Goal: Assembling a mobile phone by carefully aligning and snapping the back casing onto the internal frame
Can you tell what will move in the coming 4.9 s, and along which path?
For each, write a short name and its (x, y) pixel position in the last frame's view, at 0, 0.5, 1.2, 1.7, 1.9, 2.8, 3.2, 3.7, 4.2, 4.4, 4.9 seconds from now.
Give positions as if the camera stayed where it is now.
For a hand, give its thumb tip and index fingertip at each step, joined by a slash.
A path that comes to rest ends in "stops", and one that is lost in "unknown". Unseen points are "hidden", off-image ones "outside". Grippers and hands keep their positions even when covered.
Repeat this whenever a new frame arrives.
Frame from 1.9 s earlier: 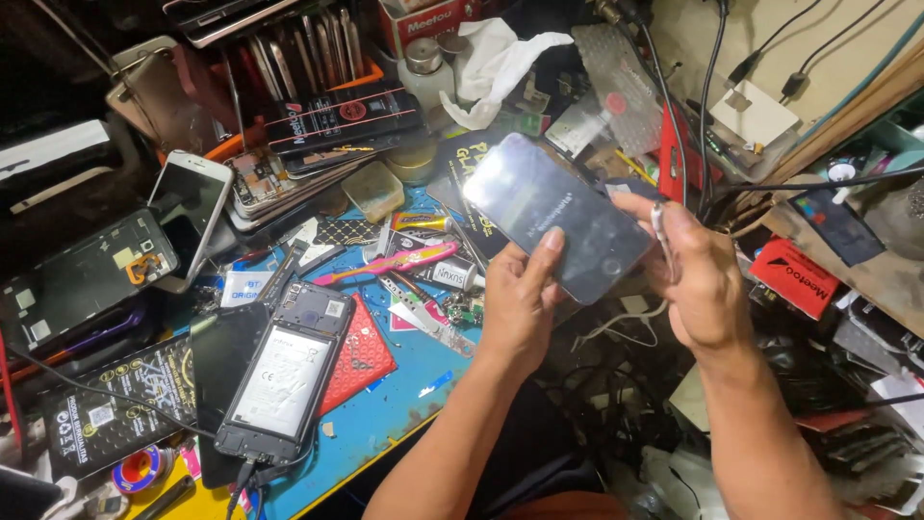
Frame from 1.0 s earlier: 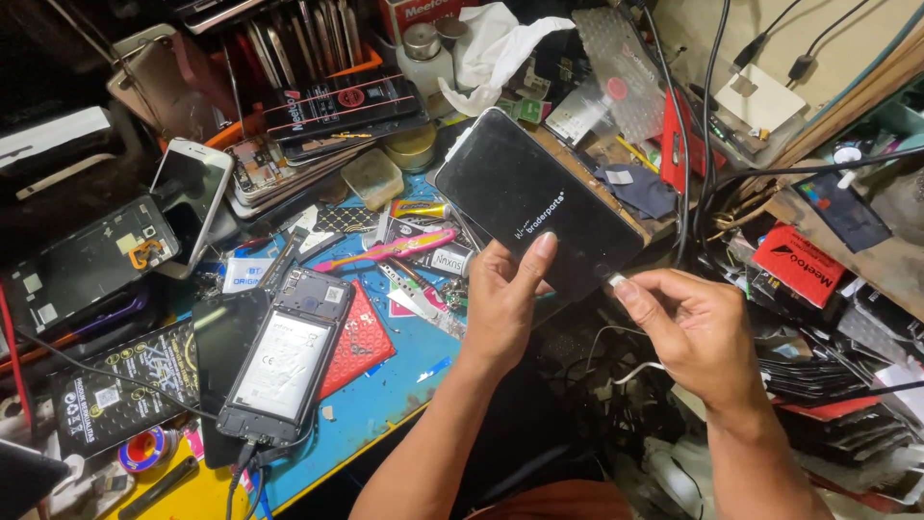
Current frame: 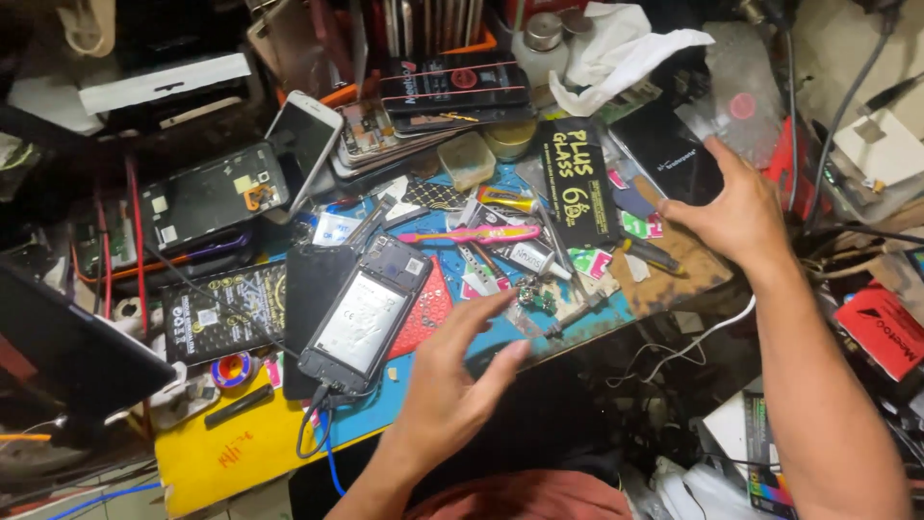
black phone with white logo text: (668, 155) (654, 159) (454, 183) stops
backless phone with exposed white battery: (367, 313) (376, 295) (343, 298) (272, 298) (272, 294) (242, 293) (180, 268) (207, 263) (270, 299) (214, 330) (120, 411)
left hand: (525, 344)/(515, 294) (396, 341)/(334, 272) (363, 336)/(297, 271) (297, 330)/(229, 285) (296, 323)/(231, 279) (276, 344)/(205, 267) (174, 318)/(219, 264) (188, 308)/(222, 254) (241, 333)/(234, 283) (190, 368)/(208, 358) (130, 448)/(123, 388)
right hand: (664, 206)/(710, 137) (668, 214)/(704, 159) (426, 306)/(421, 268) (351, 312)/(339, 257) (342, 310)/(337, 244) (310, 239)/(233, 251) (231, 238)/(188, 150) (268, 272)/(257, 220) (286, 288)/(270, 247) (263, 271)/(244, 235) (270, 294)/(261, 264)

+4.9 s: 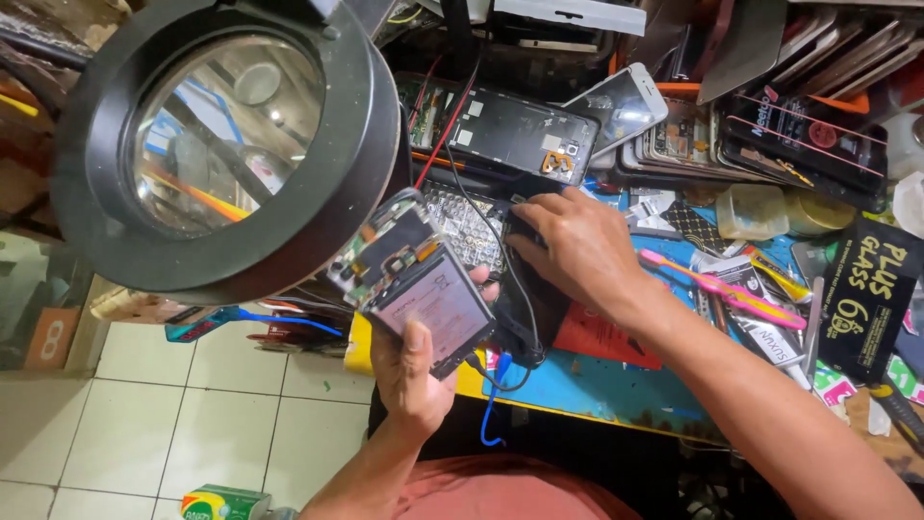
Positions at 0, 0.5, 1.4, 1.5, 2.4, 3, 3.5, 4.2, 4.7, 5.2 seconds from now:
backless phone with exposed white battery: (414, 289) (525, 261) (536, 262) (537, 262) (542, 269) (576, 268) (520, 235) (526, 228) (521, 181) (520, 172)
black charging cable: (481, 368) (481, 368) (481, 368) (481, 368) (481, 368) (481, 368) (481, 368) (481, 368) (576, 283) (593, 279)
left hand: (421, 328)/(424, 271) (512, 287)/(525, 266) (527, 282)/(554, 257) (529, 282)/(555, 256) (533, 287)/(561, 259) (539, 237)/(523, 183) (475, 175)/(492, 183) (482, 163)/(500, 177) (447, 149)/(460, 146) (449, 147)/(466, 145)
right hand: (514, 238)/(519, 207) (596, 211)/(601, 210) (569, 226)/(561, 211) (569, 226)/(565, 210) (582, 227)/(585, 206) (622, 222)/(626, 188) (577, 193)/(586, 108) (539, 160)/(538, 97) (563, 284)/(581, 267) (585, 276)/(591, 263)

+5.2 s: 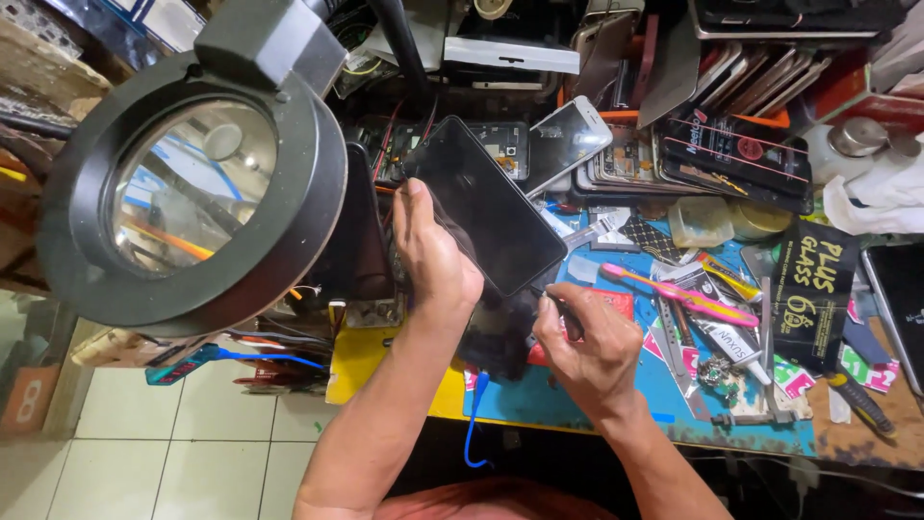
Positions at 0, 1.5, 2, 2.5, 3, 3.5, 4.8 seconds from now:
backless phone with exposed white battery: (482, 207) (500, 151) (450, 148) (441, 147) (475, 148) stops
black charging cable: (549, 302) (525, 378) (525, 378) (525, 378) (525, 378) (524, 381) (536, 303)
black phone in dark case: (358, 235) hidden hidden hidden hidden (358, 260) (446, 221)
left hand: (414, 189)/(430, 185) (487, 278)/(494, 249) (478, 293)/(482, 265) (479, 291)/(484, 266) (436, 321)/(441, 298) (415, 273)/(309, 249) (461, 230)/(454, 203)
right hand: (548, 299)/(552, 286) (489, 154)/(480, 151) (454, 165)/(444, 155) (451, 178)/(427, 155) (521, 238)/(506, 206) (540, 383)/(538, 367) (545, 311)/(547, 293)

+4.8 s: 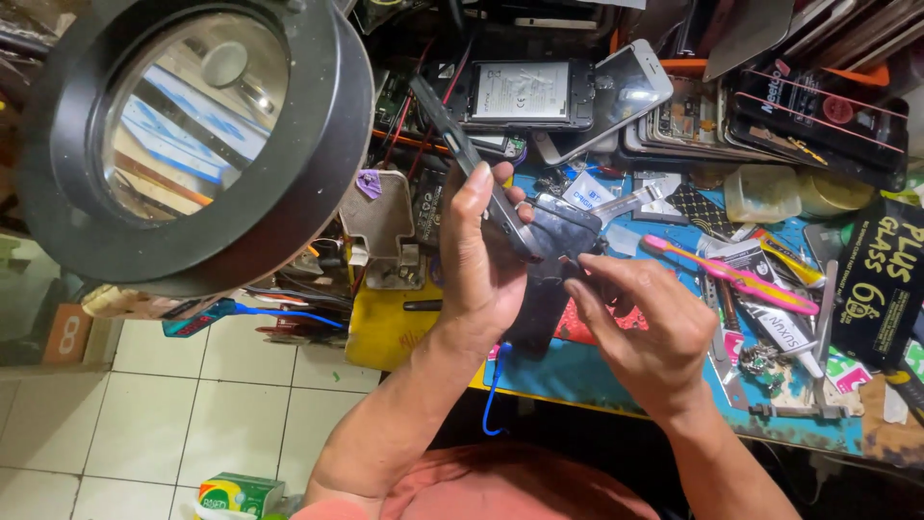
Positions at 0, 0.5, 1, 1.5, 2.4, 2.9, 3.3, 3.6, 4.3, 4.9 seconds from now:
black charging cable: (570, 269) (551, 274) (553, 287) (554, 281) (573, 282) (576, 275) (575, 257) (572, 247) (573, 261) hidden
black phone in dark case: (476, 170) (464, 174) (459, 183) (470, 178) (495, 160) (484, 163) (499, 166) (502, 166) (481, 160) (383, 174)
left hand: (491, 182)/(483, 153) (487, 194)/(473, 159) (469, 199)/(473, 167) (483, 189)/(498, 170) (510, 161)/(505, 158) (520, 194)/(455, 127) (487, 151)/(505, 164) (476, 142)/(497, 153) (516, 182)/(491, 156) (420, 203)/(353, 165)
right hand: (578, 278)/(582, 258) (553, 280)/(552, 271) (545, 296)/(551, 278) (555, 280)/(569, 286) (564, 271)/(579, 279) (561, 270)/(572, 281) (575, 277)/(582, 260) (575, 262)/(577, 245) (565, 267)/(570, 258) (574, 295)/(579, 268)

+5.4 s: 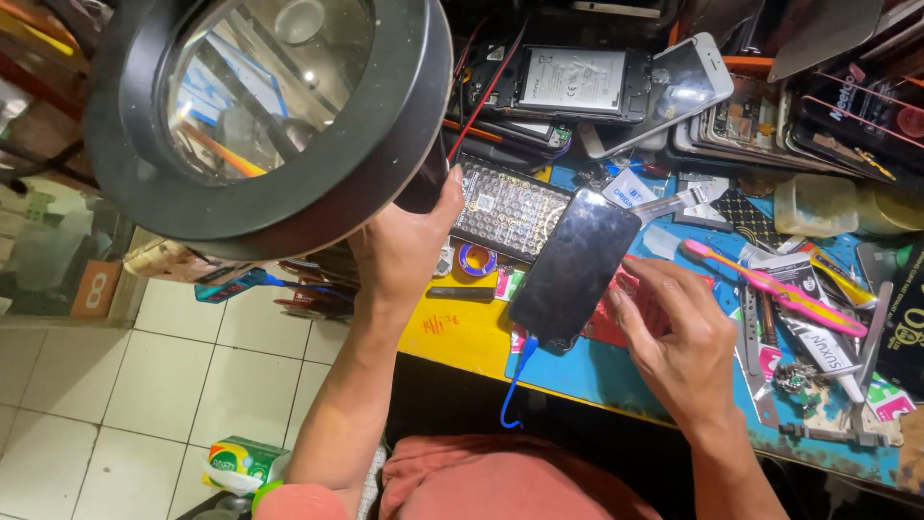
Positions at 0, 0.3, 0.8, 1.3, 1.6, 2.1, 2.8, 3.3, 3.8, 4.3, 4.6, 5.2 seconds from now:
black phone in dark case: (427, 173) (434, 160) (436, 145) stops
slim black phone: (575, 270) (575, 270) (579, 264) (586, 261) (592, 261) (660, 261) (662, 211) (625, 197) (618, 223) (628, 233) (622, 219) (610, 217)
blue charging cable: (513, 386) (513, 386) (513, 386) (513, 386) (513, 386) (513, 386) (513, 386) (513, 386) (513, 386) (513, 386) (601, 389) (563, 406)
left hand: (451, 171)/(382, 127) (466, 192)/(371, 144) (559, 303)/(539, 236) (563, 281)/(555, 214) (563, 270)/(561, 228) (623, 274)/(609, 213) (681, 161)/(707, 134) (659, 149)/(632, 136) (662, 165)/(635, 114) (635, 160)/(606, 176) (595, 125)/(583, 138) (579, 118)/(576, 135)
right hand: (614, 289)/(624, 263) (595, 299)/(617, 255) (590, 309)/(618, 257) (590, 310)/(619, 256) (602, 307)/(640, 251) (656, 297)/(699, 235) (632, 253)/(693, 174) (639, 223)/(655, 159) (639, 244)/(644, 185) (697, 262)/(704, 216) (593, 356)/(625, 357) (563, 363)/(585, 366)

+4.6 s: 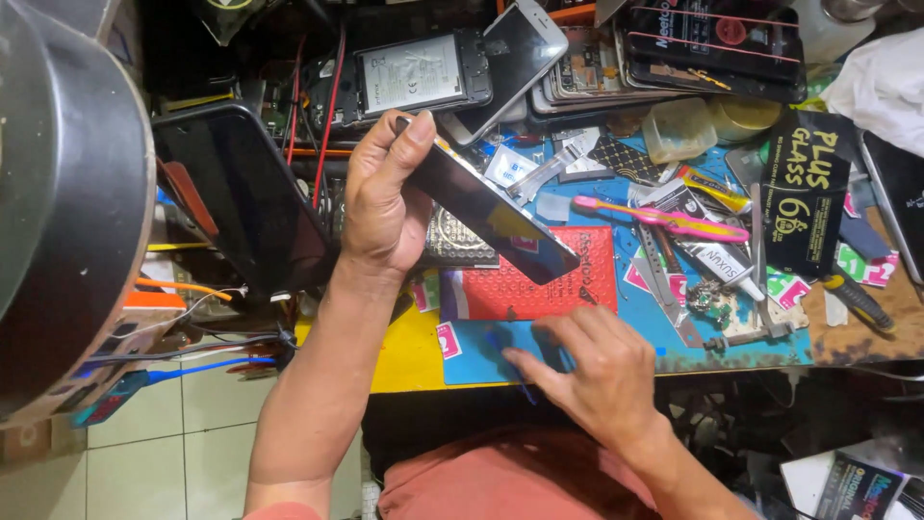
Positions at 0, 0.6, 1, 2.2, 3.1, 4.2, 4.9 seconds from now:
slim black phone: (488, 205) (483, 204) (483, 203) (497, 206) (509, 213) (529, 242) (516, 242)
blue charging cable: (520, 376) (488, 404) (488, 411) (609, 361) (592, 392) (608, 356) (608, 356)
left hand: (427, 123)/(421, 139) (415, 119)/(421, 135) (416, 120)/(427, 140) (432, 128)/(431, 143) (457, 145)/(455, 159) (502, 176)/(490, 190) (514, 188)/(494, 192)
right hand: (514, 341)/(544, 332) (486, 357)/(507, 354) (481, 375)/(506, 358) (584, 290)/(600, 280) (584, 300)/(601, 281) (570, 238)/(556, 231) (542, 220)/(547, 234)

